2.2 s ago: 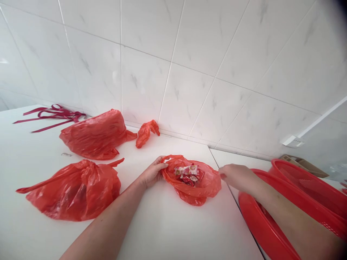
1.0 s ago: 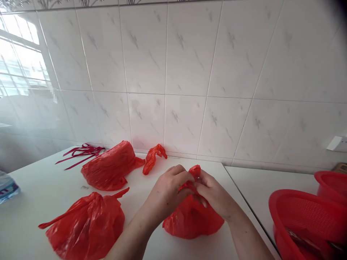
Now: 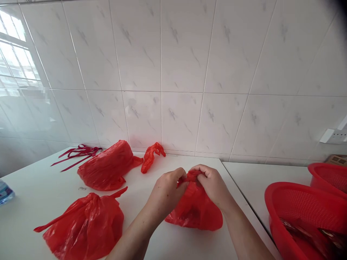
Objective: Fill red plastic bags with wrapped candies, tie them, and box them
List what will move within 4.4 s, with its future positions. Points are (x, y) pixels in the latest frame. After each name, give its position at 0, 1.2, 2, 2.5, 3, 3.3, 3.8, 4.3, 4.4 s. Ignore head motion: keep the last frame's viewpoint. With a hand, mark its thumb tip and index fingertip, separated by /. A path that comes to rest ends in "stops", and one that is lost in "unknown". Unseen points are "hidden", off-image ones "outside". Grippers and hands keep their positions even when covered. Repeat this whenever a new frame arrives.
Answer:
red plastic bag of candies: (194, 206) (200, 219) (123, 248) (116, 217) (62, 222) (53, 235) stops
knotted red plastic bag of candies: (85, 227) (85, 227) (85, 227) (33, 241) outside (4, 236) stops
small red plastic bag: (152, 155) (152, 155) (152, 155) (152, 155) (152, 155) (152, 155) (153, 154) (193, 182) (188, 180)
left hand: (184, 182)/(184, 186) (183, 223)/(192, 207) (108, 234)/(105, 193) (83, 222)/(95, 210) (27, 224)/(41, 201) (96, 201)/(95, 177) (157, 175)/(156, 168) (177, 203)/(175, 201) (168, 188)/(166, 187)
right hand: (198, 177)/(191, 175) (206, 181)/(207, 181) (205, 183)/(205, 182) (205, 182)/(205, 182) (206, 183)/(205, 182) (205, 183)/(204, 182) (196, 184)/(195, 184) (194, 177)/(192, 173) (199, 175)/(198, 173)

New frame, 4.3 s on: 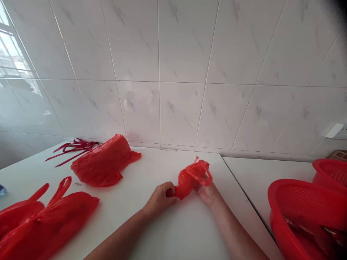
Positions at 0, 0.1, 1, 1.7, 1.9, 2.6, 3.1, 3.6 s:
small red plastic bag: (192, 178) (188, 176) (164, 182) (178, 174) (183, 179) (187, 192) (182, 186) (180, 182)
left hand: (176, 199)/(174, 197) (167, 184)/(164, 183) (162, 176)/(162, 174) (153, 172)/(153, 172) (159, 182)/(156, 166) (176, 211)/(174, 196) (159, 172)/(160, 177) (154, 168)/(158, 169)

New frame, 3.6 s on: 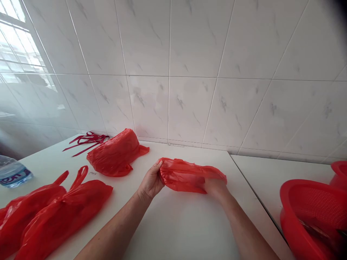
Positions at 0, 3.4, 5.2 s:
small red plastic bag: (190, 176) (194, 188) hidden
handful of wrapped candies: hidden (321, 207) (192, 184)
left hand: (164, 161)/(167, 163) (178, 174)/(183, 173) unknown

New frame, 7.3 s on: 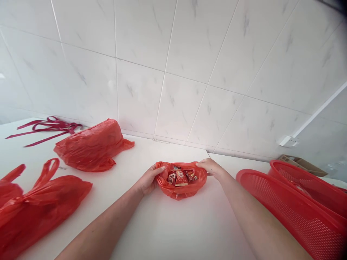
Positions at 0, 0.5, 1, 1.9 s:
small red plastic bag: (181, 180) (180, 161) (180, 176) (190, 181)
left hand: (166, 167)/(168, 166) (148, 147)/(148, 144) (176, 140)/(171, 123) (181, 158)/(183, 161)
right hand: (195, 162)/(199, 167) (223, 136)/(224, 140) (201, 148)/(196, 137) (204, 155)/(191, 161)

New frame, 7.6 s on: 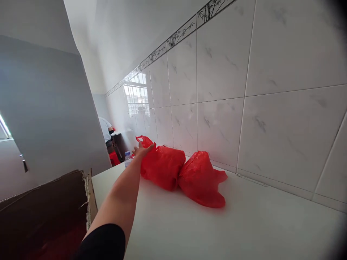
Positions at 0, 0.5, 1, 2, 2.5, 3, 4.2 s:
stuffed red plastic bag: (202, 179) (202, 179) (198, 170) (190, 169) stops
large red sack of spare bags: (162, 165) (159, 162) (156, 157) (185, 167) (209, 174) (207, 172) (206, 171)
empty red plastic bag: hidden hidden hidden hidden (261, 212) (266, 221) outside

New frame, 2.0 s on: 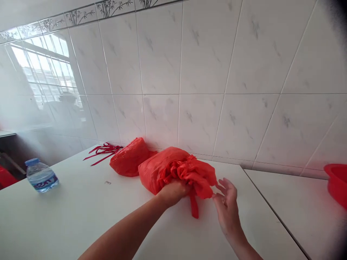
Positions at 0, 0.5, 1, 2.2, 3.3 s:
large red sack of spare bags: (131, 161) (153, 162) (153, 160) (150, 159) (150, 159)
empty red plastic bag: hidden (188, 178) (190, 182) (221, 211) (221, 233)
right hand: (211, 193)/(219, 181) (191, 186)/(187, 181) (199, 197)/(198, 198) (280, 210)/(280, 208) (247, 251)/(240, 246)

